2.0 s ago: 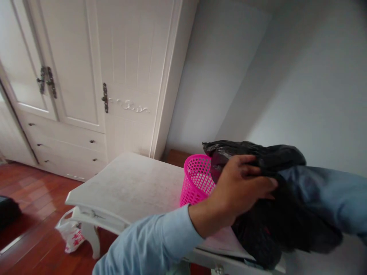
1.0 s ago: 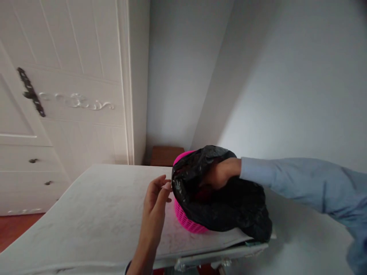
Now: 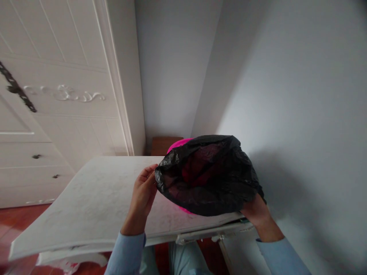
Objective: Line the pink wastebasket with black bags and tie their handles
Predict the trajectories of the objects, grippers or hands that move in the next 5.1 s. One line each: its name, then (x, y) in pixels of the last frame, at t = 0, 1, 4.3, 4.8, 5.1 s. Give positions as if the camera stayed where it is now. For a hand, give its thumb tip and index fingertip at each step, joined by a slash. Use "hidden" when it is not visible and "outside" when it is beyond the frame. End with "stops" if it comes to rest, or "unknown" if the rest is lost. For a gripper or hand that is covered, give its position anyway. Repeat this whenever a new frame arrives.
black plastic trash bag: (208, 176) (201, 176) hidden hidden (194, 188)
left hand: (164, 172)/(160, 169) (158, 149)/(159, 152) unknown
right hand: (244, 185)/(229, 189) (242, 166)/(237, 167) unknown

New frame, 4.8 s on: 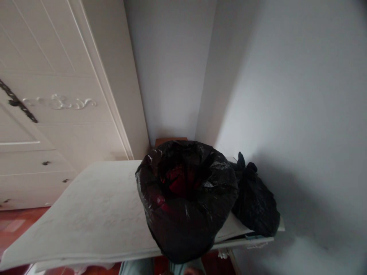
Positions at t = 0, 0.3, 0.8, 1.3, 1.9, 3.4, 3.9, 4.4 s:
black plastic trash bag: hidden (187, 196) (191, 187) (189, 182) (182, 187) (176, 150) hidden outside

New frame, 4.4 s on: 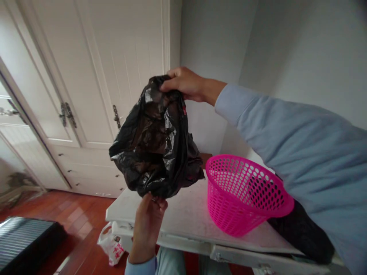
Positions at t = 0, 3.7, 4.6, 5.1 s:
black plastic trash bag: (156, 141) (145, 196) stops
black bag with knotted handles: (301, 231) (259, 159) (250, 182) (254, 188)
right hand: (161, 88)/(163, 85) (275, 133)/(275, 124) (258, 169)/(253, 165) (264, 181)/(246, 162)

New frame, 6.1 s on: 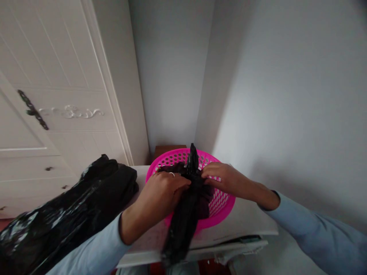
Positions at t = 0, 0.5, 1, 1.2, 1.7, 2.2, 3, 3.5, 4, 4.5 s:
black bag with knotted handles: (190, 195) (192, 189) (192, 182) (193, 184) (194, 186) (182, 197) (204, 207) (223, 210) (245, 204) (183, 198)
left hand: (180, 184)/(191, 188) (175, 182)/(178, 166) (157, 179)/(159, 182) (144, 184)/(150, 185) (166, 184)/(175, 179) outside/(105, 270) (203, 201)/(198, 193) (206, 200)/(189, 188) (277, 266)/(238, 220) (166, 168)/(167, 174)
right hand: (203, 182)/(202, 181) (210, 179)/(200, 162) (218, 158)/(217, 159) (227, 160)/(227, 156) (236, 161)/(229, 154) (258, 172)/(261, 172) (220, 198)/(227, 212) (261, 226)/(271, 242) (260, 184)/(259, 181) (209, 190)/(210, 155)

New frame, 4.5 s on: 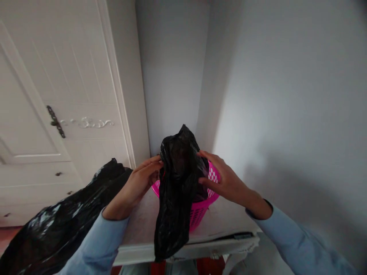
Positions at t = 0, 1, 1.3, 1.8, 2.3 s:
black bag with knotted handles: (179, 183) (180, 191) (182, 191) (184, 196) (181, 192)
left hand: (167, 161)/(167, 166) (132, 218)/(140, 209) (171, 215)/(181, 203) (162, 223)/(171, 213) (185, 209)/(193, 204)
right hand: (199, 180)/(199, 154) (243, 195)/(230, 185) (210, 185)/(209, 160) (225, 208)/(225, 174) (206, 188)/(199, 180)

